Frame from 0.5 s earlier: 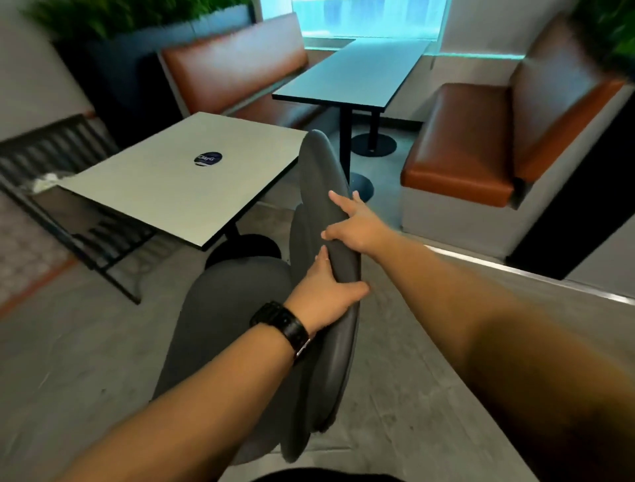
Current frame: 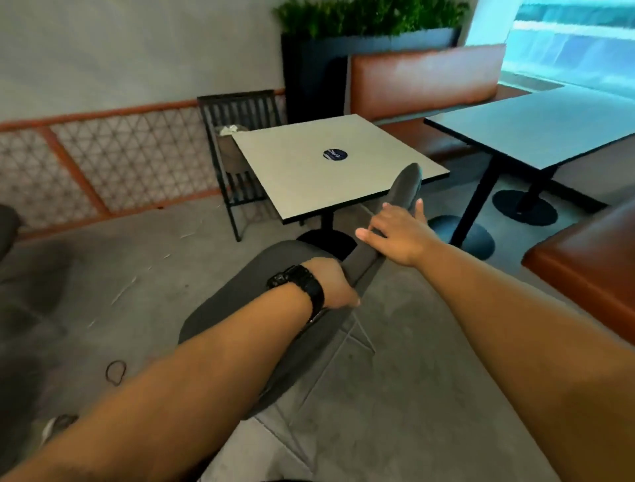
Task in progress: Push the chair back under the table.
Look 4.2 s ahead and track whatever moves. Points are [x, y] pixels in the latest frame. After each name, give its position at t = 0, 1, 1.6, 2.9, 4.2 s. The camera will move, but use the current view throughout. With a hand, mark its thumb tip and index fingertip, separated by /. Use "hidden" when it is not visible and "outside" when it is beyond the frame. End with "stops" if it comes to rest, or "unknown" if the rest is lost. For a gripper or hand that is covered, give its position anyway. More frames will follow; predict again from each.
gray padded chair with metal legs: [317, 333] [403, 438] [446, 460] [471, 249] [438, 172]
left hand: [363, 298]/[339, 284] [401, 395]/[380, 346] [433, 421]/[363, 370] [454, 227]/[410, 226] [417, 154]/[379, 161]
right hand: [359, 229]/[374, 242] [453, 345]/[488, 364] [513, 417]/[536, 379] [491, 215]/[497, 204] [434, 153]/[443, 150]

